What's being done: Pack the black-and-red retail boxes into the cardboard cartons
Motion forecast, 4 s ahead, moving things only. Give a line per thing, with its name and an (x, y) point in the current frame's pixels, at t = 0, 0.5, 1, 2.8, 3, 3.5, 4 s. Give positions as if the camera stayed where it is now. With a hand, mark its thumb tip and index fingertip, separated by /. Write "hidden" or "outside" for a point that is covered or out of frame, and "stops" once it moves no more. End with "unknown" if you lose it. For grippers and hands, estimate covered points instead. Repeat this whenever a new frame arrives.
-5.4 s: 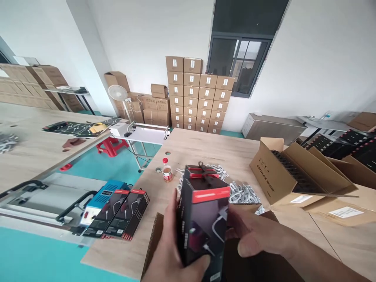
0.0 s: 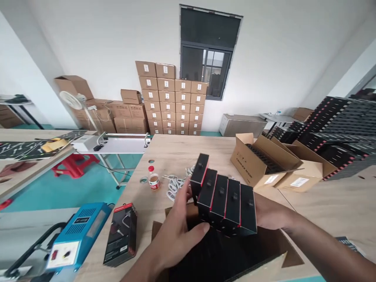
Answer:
bunch of black-and-red retail boxes: (224, 200) (272, 220) (235, 227) (229, 220) (229, 220) (229, 220) hidden
bunch of black-and-red retail boxes: (121, 233) (121, 233) (121, 233) (141, 226) (146, 224) (120, 242) (181, 196)
left hand: (207, 222)/(192, 181) (263, 236)/(242, 196) (225, 251)/(217, 212) (141, 230)/(132, 231) (147, 231)/(134, 227) (110, 247)/(116, 246) (170, 240)/(146, 186)
right hand: (236, 230)/(219, 204) (272, 217)/(249, 199) (242, 206)/(237, 208) (249, 208)/(243, 198) (249, 210)/(241, 199) (241, 213)/(234, 203) (185, 219)/(176, 174)

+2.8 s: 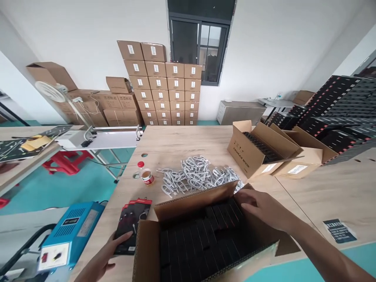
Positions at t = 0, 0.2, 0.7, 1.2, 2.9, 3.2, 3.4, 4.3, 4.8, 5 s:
bunch of black-and-red retail boxes: (132, 226) (138, 223) (107, 246) (155, 212) hidden outside outside outside outside outside
black-and-red retail box: hidden hidden hidden hidden (271, 252) (271, 269) (257, 262) hidden hidden hidden
black-and-red retail box: hidden hidden hidden hidden hidden hidden hidden (284, 274) (274, 253) hidden
left hand: (132, 231)/(124, 230) (138, 230)/(127, 225) (96, 253)/(107, 248) (146, 262)/(121, 193) unknown
right hand: (244, 203)/(237, 192) (243, 206)/(236, 194) (235, 211)/(227, 199) (152, 252)/(151, 180) (278, 251)/(262, 260) (265, 254)/(261, 272) (258, 251)/(249, 260) (280, 261)/(255, 262) (277, 247)/(245, 254) outside/(238, 275)

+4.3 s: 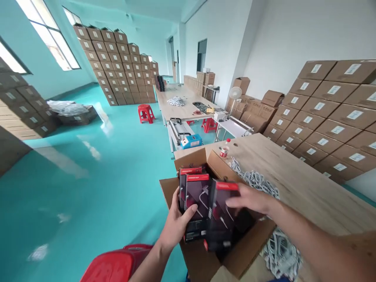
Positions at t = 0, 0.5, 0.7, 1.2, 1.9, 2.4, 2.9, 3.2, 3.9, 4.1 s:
bunch of black-and-red retail boxes: (194, 204) (189, 204) (202, 209) (184, 197) (175, 206) (225, 212) (254, 195) (260, 198) (258, 199) (258, 200)
black-and-red retail box: (222, 215) (232, 236) hidden hidden hidden hidden hidden hidden hidden hidden
left hand: (194, 203)/(184, 186) (190, 200)/(183, 190) (200, 208)/(190, 188) (183, 194)/(188, 192) (176, 205)/(181, 201) (213, 226)/(209, 207) (212, 210)/(214, 200) (187, 196)/(196, 180) (198, 198)/(193, 180) (199, 197)/(193, 181)
right hand: (227, 207)/(219, 201) (237, 236)/(219, 209) (218, 206)/(210, 185) (245, 213)/(238, 203) (243, 230)/(229, 217) (228, 207)/(221, 194) (259, 190)/(253, 180) (265, 193)/(258, 184) stops

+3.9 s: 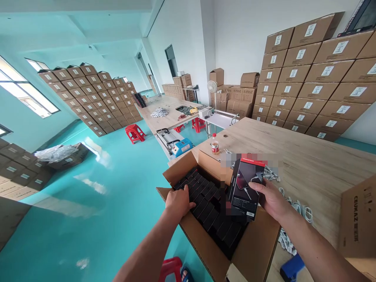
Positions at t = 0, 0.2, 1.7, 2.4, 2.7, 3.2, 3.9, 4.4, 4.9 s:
bunch of black-and-red retail boxes: (246, 188) (245, 189) (246, 189) (247, 190) (248, 192) (248, 196) (253, 203) (254, 202) (254, 199)
left hand: (194, 204)/(186, 187) (195, 203)/(186, 188) (240, 240)/(222, 216) (236, 244)/(224, 209) (227, 236)/(221, 210) (227, 239)/(231, 238) (186, 195)/(189, 198) (183, 191)/(181, 194) (193, 195)/(185, 197)
right hand: (249, 182)/(244, 173) (248, 182)/(244, 175) (249, 182)/(244, 174) (250, 183)/(244, 174) (251, 185)/(245, 177) (251, 188)/(245, 179) (260, 195)/(254, 188) (261, 195)/(257, 190) (261, 194)/(254, 186)

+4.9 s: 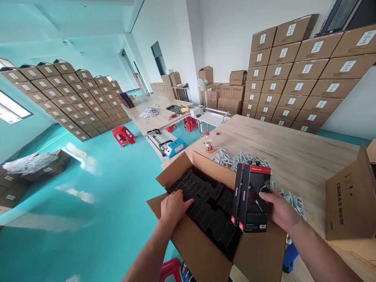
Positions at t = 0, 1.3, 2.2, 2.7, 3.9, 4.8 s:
bunch of black-and-red retail boxes: (252, 197) (242, 206) hidden hidden hidden hidden
black-and-red retail box: hidden hidden (225, 228) (239, 242) hidden hidden
black-and-red retail box: hidden hidden (186, 195) (185, 197) (227, 207) (260, 178)
left hand: (190, 198)/(182, 202) (237, 214)/(233, 199) (186, 198)/(186, 194) (185, 200)/(187, 199) (224, 226)/(225, 220) (196, 186)/(195, 173)
right hand: (259, 192)/(250, 184) (249, 195)/(239, 193) (238, 241)/(228, 232) (239, 245)/(232, 237) (244, 218)/(225, 190) (276, 172)/(271, 165)

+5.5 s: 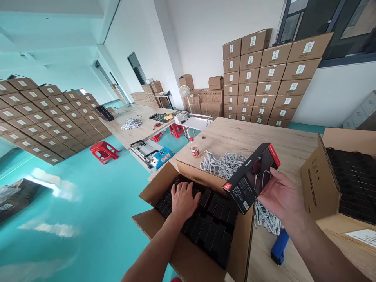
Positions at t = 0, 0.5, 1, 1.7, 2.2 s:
black-and-red retail box: (251, 178) (260, 177) (239, 189) (231, 208) (233, 210)
left hand: (200, 193)/(195, 183) (213, 206)/(215, 189) unknown
right hand: (268, 168)/(266, 158) (276, 167)/(272, 158) (256, 179)/(248, 169) (238, 204)/(230, 202) (241, 209)/(233, 205)

